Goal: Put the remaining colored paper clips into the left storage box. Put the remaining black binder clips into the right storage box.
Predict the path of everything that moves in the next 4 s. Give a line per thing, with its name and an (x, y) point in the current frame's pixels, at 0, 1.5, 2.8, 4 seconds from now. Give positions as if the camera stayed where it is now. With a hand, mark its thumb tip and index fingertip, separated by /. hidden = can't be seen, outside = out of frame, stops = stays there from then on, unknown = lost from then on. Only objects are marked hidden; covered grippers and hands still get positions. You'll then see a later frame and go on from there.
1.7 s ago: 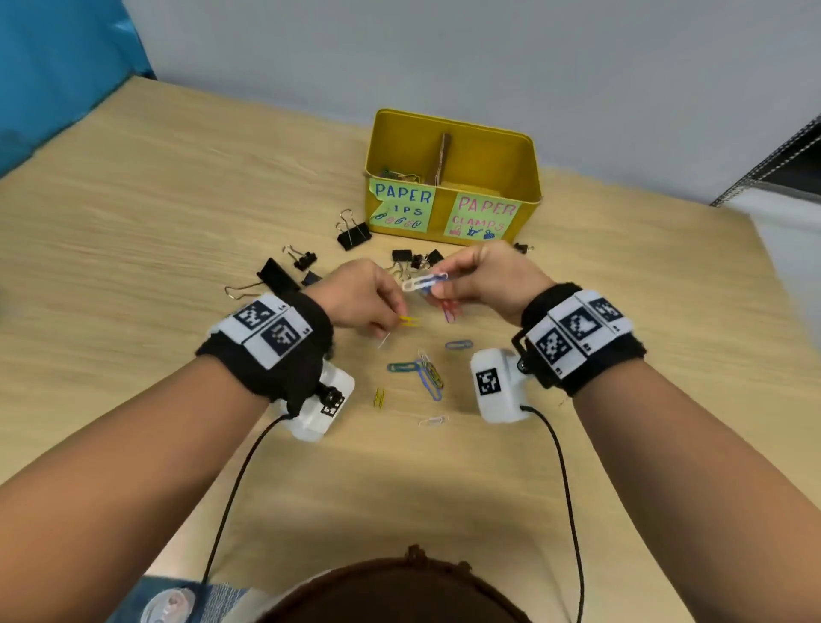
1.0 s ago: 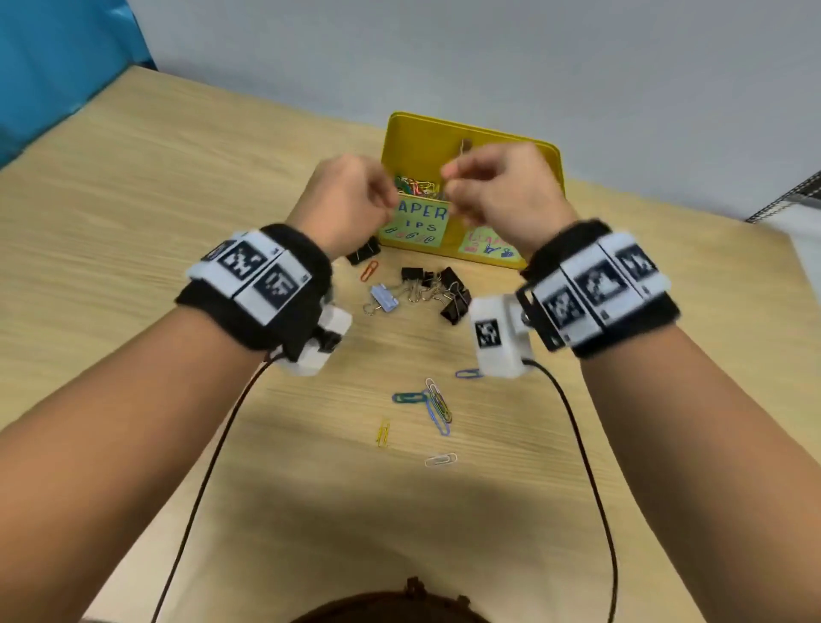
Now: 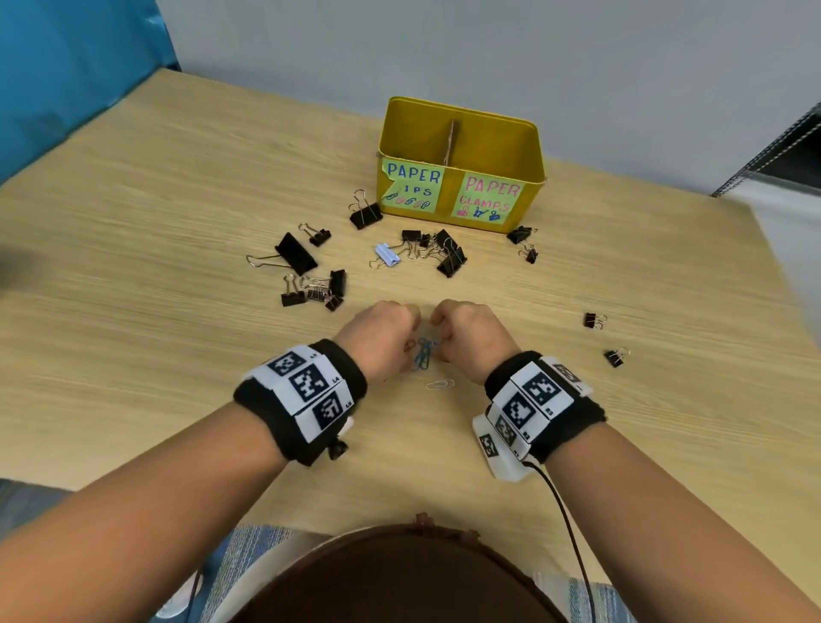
bunch of blue and green paper clips: (423, 352) (456, 345) (446, 127) hidden
left hand: (411, 349)/(416, 331) (402, 372)/(412, 372) (407, 169)/(412, 166) (529, 258)/(539, 247)
right hand: (437, 344)/(431, 323) (455, 357)/(456, 343) (438, 145)/(442, 139) (570, 350)/(584, 319)

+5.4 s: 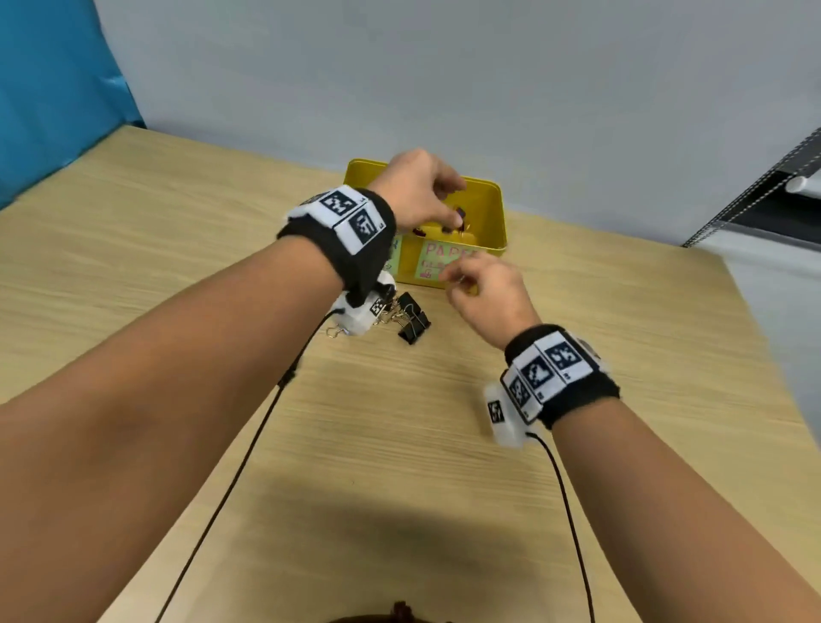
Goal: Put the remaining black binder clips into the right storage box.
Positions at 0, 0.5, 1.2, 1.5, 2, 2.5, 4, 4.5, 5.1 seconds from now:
medium black binder clip: (326, 277) (326, 277) (326, 277) (326, 277) (326, 277) (326, 277) (315, 286) (356, 339) (352, 370)
large black binder clip: (243, 320) (243, 320) (244, 329) (245, 333) (246, 340) (274, 350) hidden hidden hidden
small black binder clip: (273, 303) (273, 303) (273, 303) (273, 303) (273, 303) (273, 303) (276, 303) (293, 355) (288, 359)
light blue binder clip: (350, 334) (350, 334) (350, 334) (350, 334) (312, 345) hidden hidden hidden hidden
bunch of black binder clips: (412, 317) (406, 316) (476, 191) hidden hidden hidden hidden hidden hidden
bunch of small black binder clips: hidden (389, 308) (423, 236) (426, 225) hidden hidden hidden hidden hidden
cluster of black binder clips: (275, 365) (275, 365) (275, 365) (275, 365) (275, 365) (315, 362) hidden hidden hidden
left hand: (462, 219)/(463, 186) (384, 315)/(397, 291) (420, 249)/(429, 232) (448, 201)/(450, 159) (265, 400)/(264, 315) (263, 372)/(288, 329) (290, 315)/(292, 268) (292, 365)/(307, 355) (285, 375)/(298, 365)
right hand: (453, 282)/(439, 271) (394, 337)/(402, 299) (447, 211)/(466, 176) (484, 219)/(477, 180) (301, 377)/(294, 315) (313, 379)/(309, 341) (321, 289)/(289, 260) (348, 333)/(327, 338) (337, 393)/(334, 382)

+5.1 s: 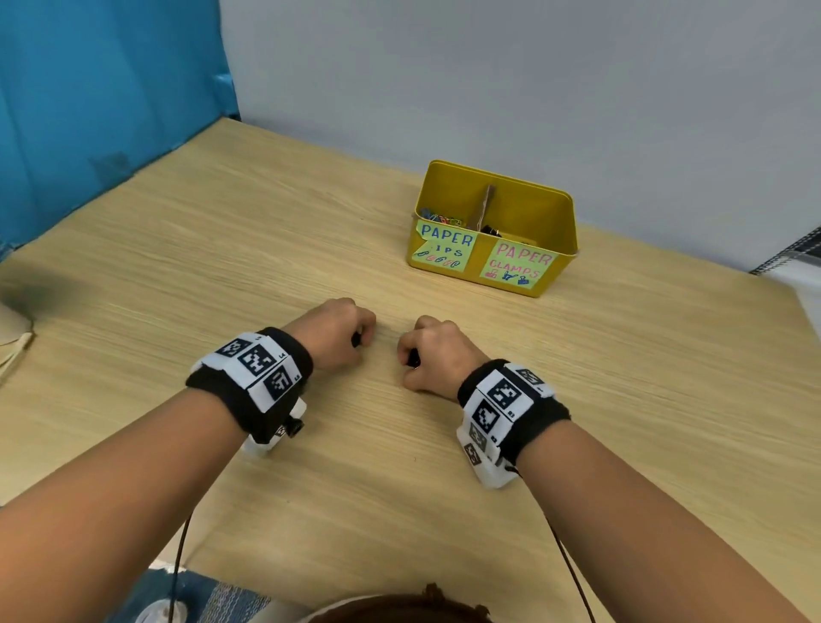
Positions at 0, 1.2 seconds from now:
left hand: (356, 352)/(367, 345) (524, 205)/(537, 182)
right hand: (403, 374)/(399, 364) (544, 202)/(542, 187)

